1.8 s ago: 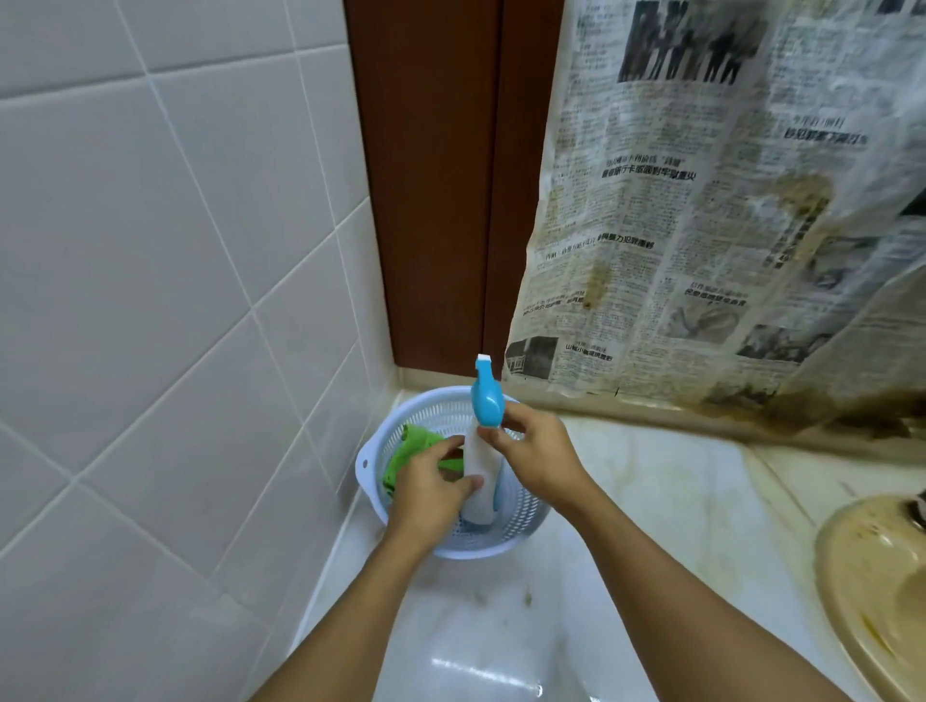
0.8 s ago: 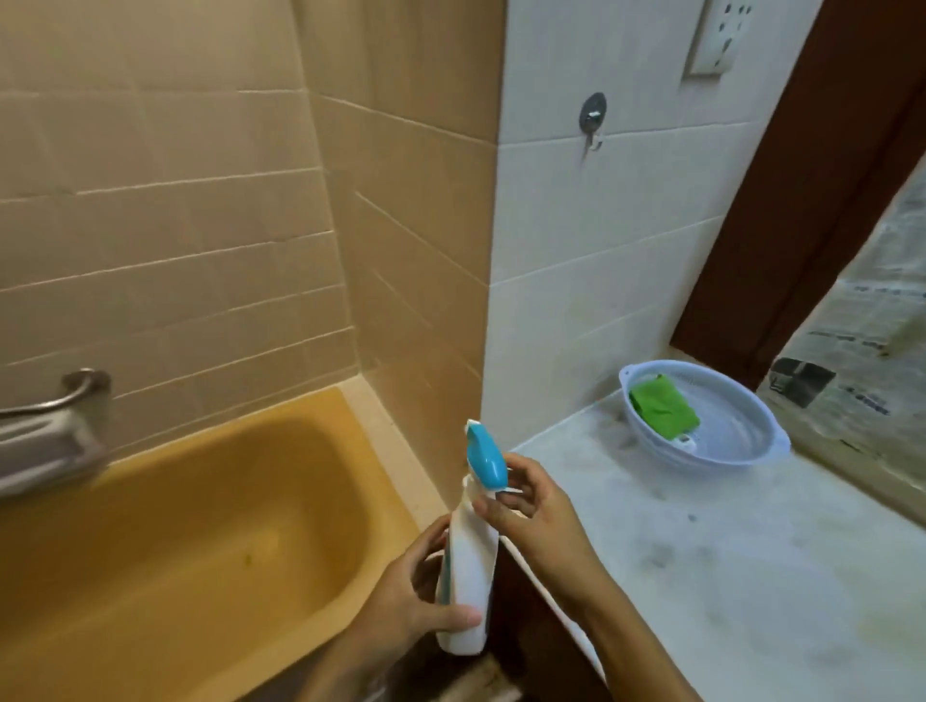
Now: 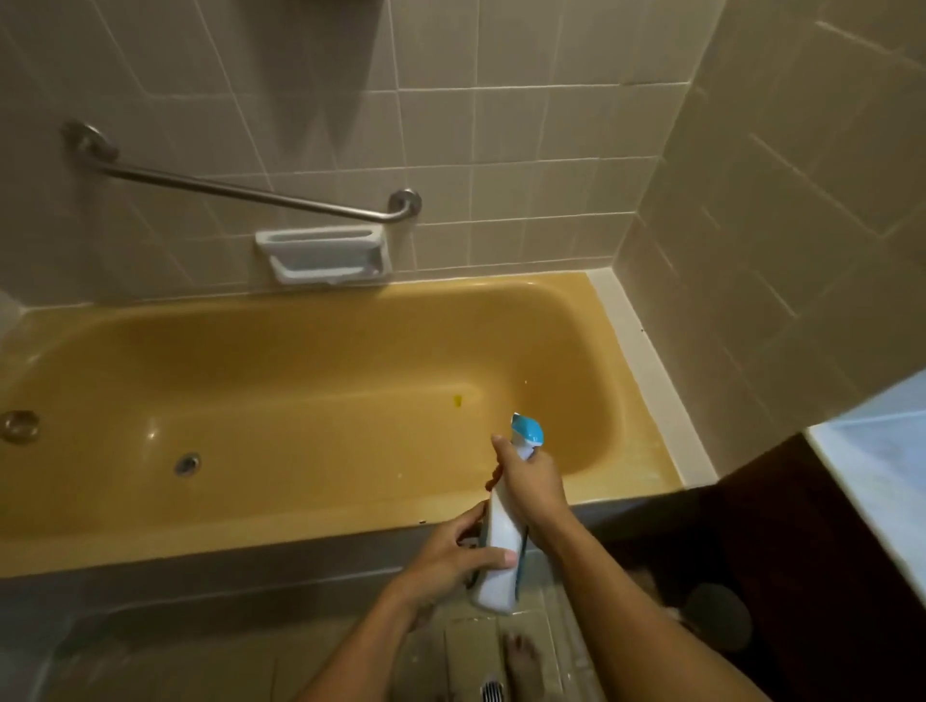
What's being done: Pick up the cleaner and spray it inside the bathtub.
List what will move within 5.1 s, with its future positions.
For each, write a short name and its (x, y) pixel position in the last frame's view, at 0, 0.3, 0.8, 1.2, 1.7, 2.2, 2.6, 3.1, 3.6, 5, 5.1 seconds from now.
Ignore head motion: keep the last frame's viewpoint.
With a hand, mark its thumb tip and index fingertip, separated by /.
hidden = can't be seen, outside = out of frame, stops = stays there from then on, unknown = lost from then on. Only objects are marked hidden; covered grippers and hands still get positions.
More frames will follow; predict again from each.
white spray bottle with blue trigger: (508, 518) (510, 484) (563, 452) (579, 423) (560, 386) (505, 393) (449, 424) (438, 476) (449, 504) (204, 472) (170, 476)
left hand: (522, 559)/(509, 508) (522, 516)/(505, 474) (571, 480)/(562, 437) (585, 449)/(573, 414) (569, 407)/(548, 379) (512, 420)/(493, 386) (455, 451)/(442, 415) (442, 500)/(435, 469) (452, 515)/(454, 499) (211, 502)/(212, 468) (174, 504)/(181, 474)
right hand: (494, 438)/(497, 466) (496, 416)/(496, 432) (569, 397)/(561, 421) (587, 376)/(577, 396) (560, 341)/(554, 349) (500, 348)/(500, 356) (444, 377)/(445, 389) (434, 430)/(437, 436) (452, 460)/(451, 462) (188, 431)/(193, 437) (157, 437)/(163, 447)

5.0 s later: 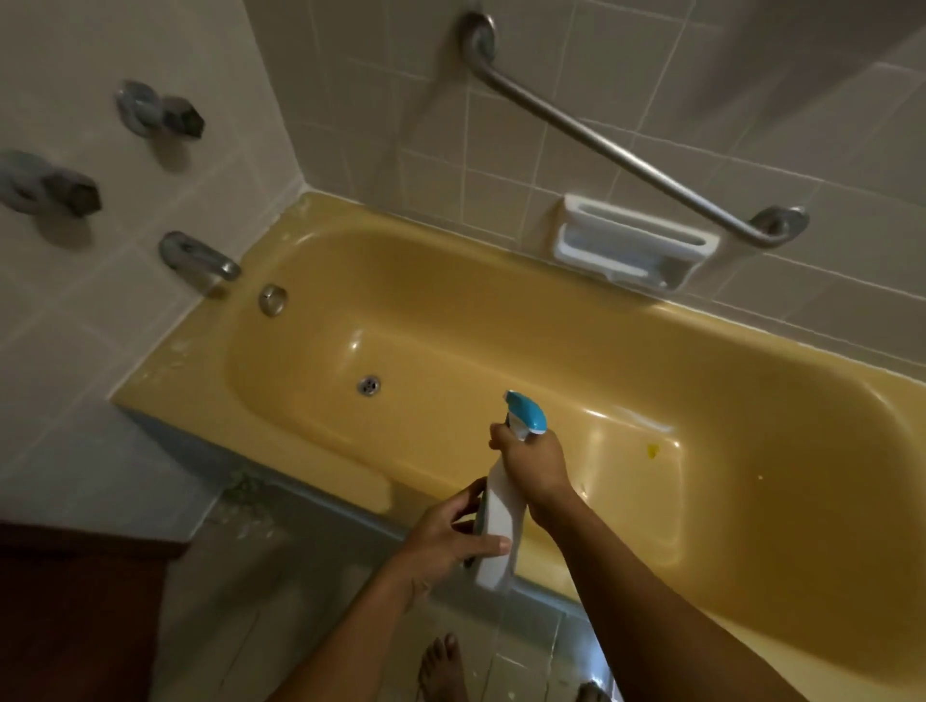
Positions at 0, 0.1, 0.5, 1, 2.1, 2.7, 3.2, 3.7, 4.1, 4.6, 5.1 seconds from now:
white spray bottle with blue trigger: (505, 496) (470, 483) (388, 467) (343, 429) (361, 380) (414, 383) (441, 396) (526, 458) (584, 469) (637, 479) (780, 496)
left hand: (512, 544)/(495, 481) (479, 530)/(464, 472) (399, 504)/(383, 455) (355, 458)/(338, 429) (369, 396)/(360, 380) (418, 398)/(413, 381) (442, 415)/(436, 392) (526, 468)/(526, 454) (587, 478)/(584, 467) (636, 493)/(632, 467) (773, 511)/(780, 480)
right hand: (493, 431)/(494, 440) (459, 423)/(459, 434) (373, 406)/(376, 414) (304, 377)/(313, 379) (339, 328)/(341, 333) (398, 340)/(401, 341) (433, 354)/(434, 358) (531, 417)/(529, 423) (593, 426)/(592, 433) (657, 437)/(654, 443) (815, 465)/(815, 470)

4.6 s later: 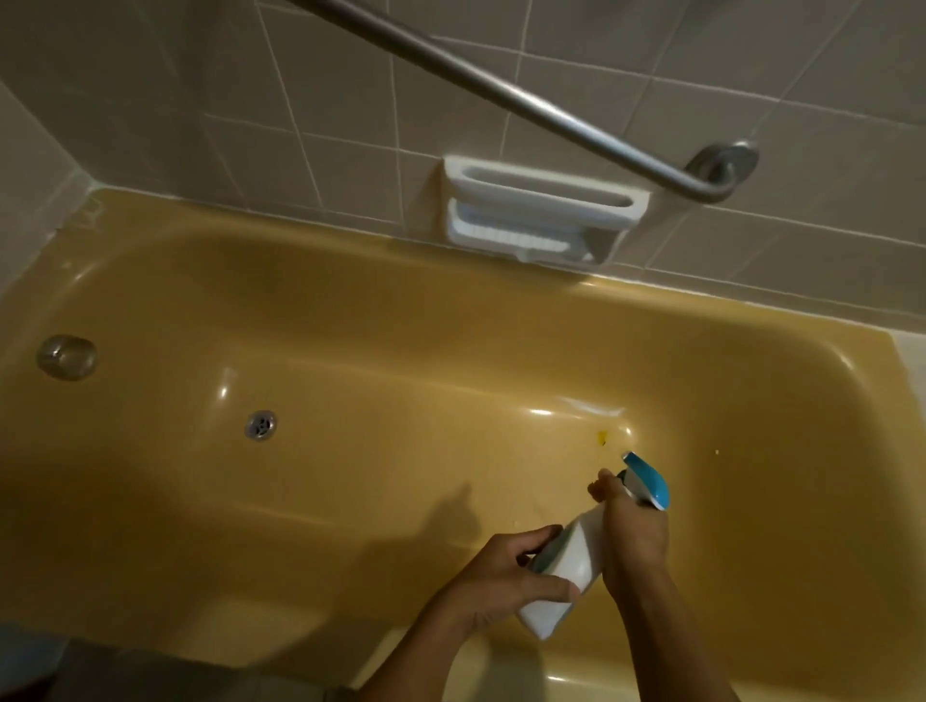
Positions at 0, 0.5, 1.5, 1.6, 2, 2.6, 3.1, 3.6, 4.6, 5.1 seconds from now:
white spray bottle with blue trigger: (582, 550) (766, 556) outside outside outside outside (464, 629) (258, 603) outside outside
left hand: (582, 587)/(574, 532) (764, 592)/(763, 530) outside outside outside outside outside/(468, 583) (203, 685)/(268, 559) outside outside
right hand: (600, 480)/(599, 488) (802, 498)/(804, 507) outside outside outside outside (519, 533)/(516, 550) (304, 492)/(316, 498) outside outside

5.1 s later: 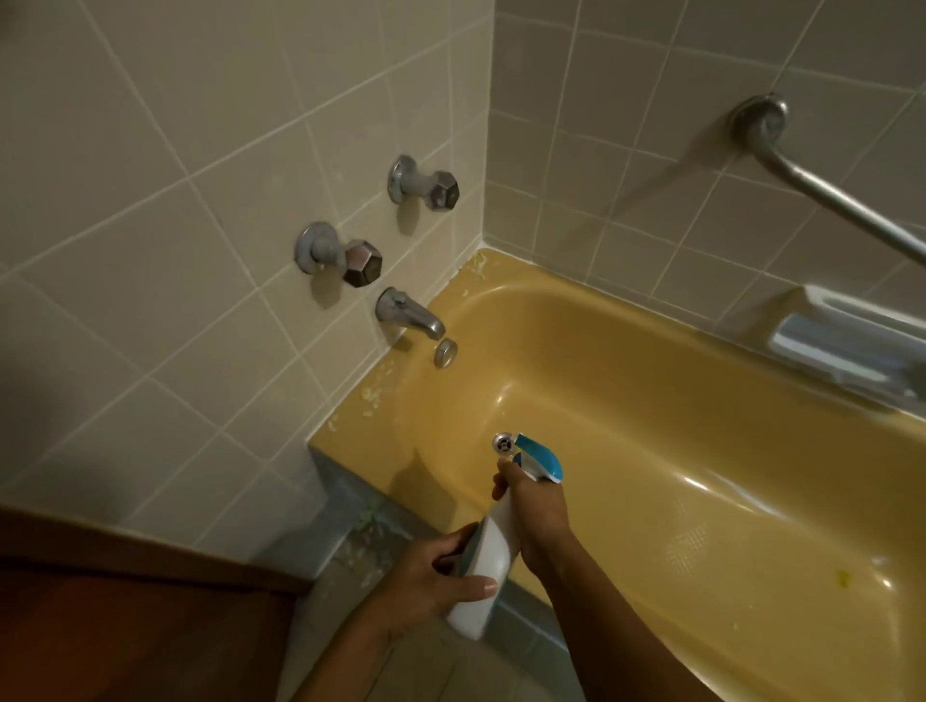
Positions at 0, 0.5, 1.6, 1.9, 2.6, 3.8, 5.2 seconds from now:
white spray bottle with blue trigger: (496, 540) (517, 672) outside outside outside outside hidden
left hand: (498, 587)/(491, 532) outside/(510, 657) outside outside outside outside unknown
right hand: (498, 465)/(501, 470) (508, 571)/(514, 591) outside outside outside outside unknown

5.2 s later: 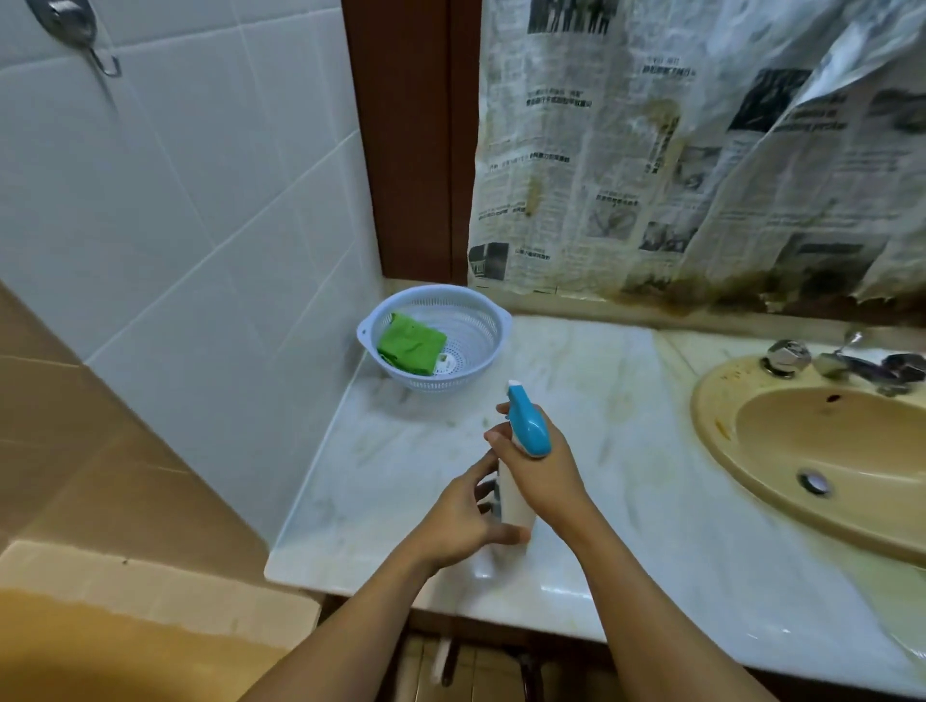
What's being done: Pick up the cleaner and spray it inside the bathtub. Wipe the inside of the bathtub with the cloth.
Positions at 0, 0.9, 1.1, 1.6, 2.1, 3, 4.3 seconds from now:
white spray bottle with blue trigger: (517, 470) (570, 453) (569, 453) (582, 438) stops
green cloth: (411, 343) (411, 343) (411, 343) (411, 343) (411, 343) (400, 340) (278, 554)
left hand: (531, 538)/(506, 450) (587, 510)/(558, 427) (583, 518)/(542, 433) (383, 451)/(384, 422) (361, 343)/(352, 324) (377, 350)/(366, 322) (258, 527)/(271, 490)
right hand: (494, 433)/(498, 411) (551, 425)/(554, 395) (545, 450)/(573, 395) (475, 473)/(485, 455) (410, 344)/(421, 322) (421, 336)/(409, 333) (322, 440)/(311, 420)

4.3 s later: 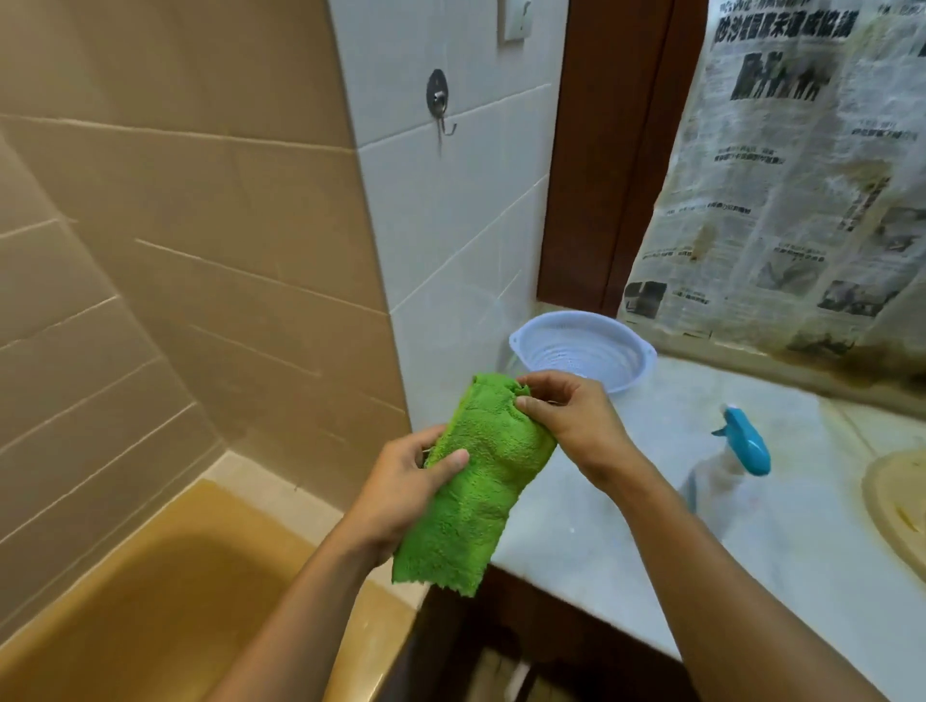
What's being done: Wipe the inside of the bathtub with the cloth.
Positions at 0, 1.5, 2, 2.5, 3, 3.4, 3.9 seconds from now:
green cloth: (475, 482) outside outside (156, 693) outside outside outside
left hand: (463, 458)/(473, 434) outside outside (115, 694)/(119, 672) outside/(66, 672) outside outside
right hand: (514, 407)/(512, 388) outside outside (148, 677)/(127, 671) (90, 658)/(140, 616) outside (202, 668)/(197, 644)

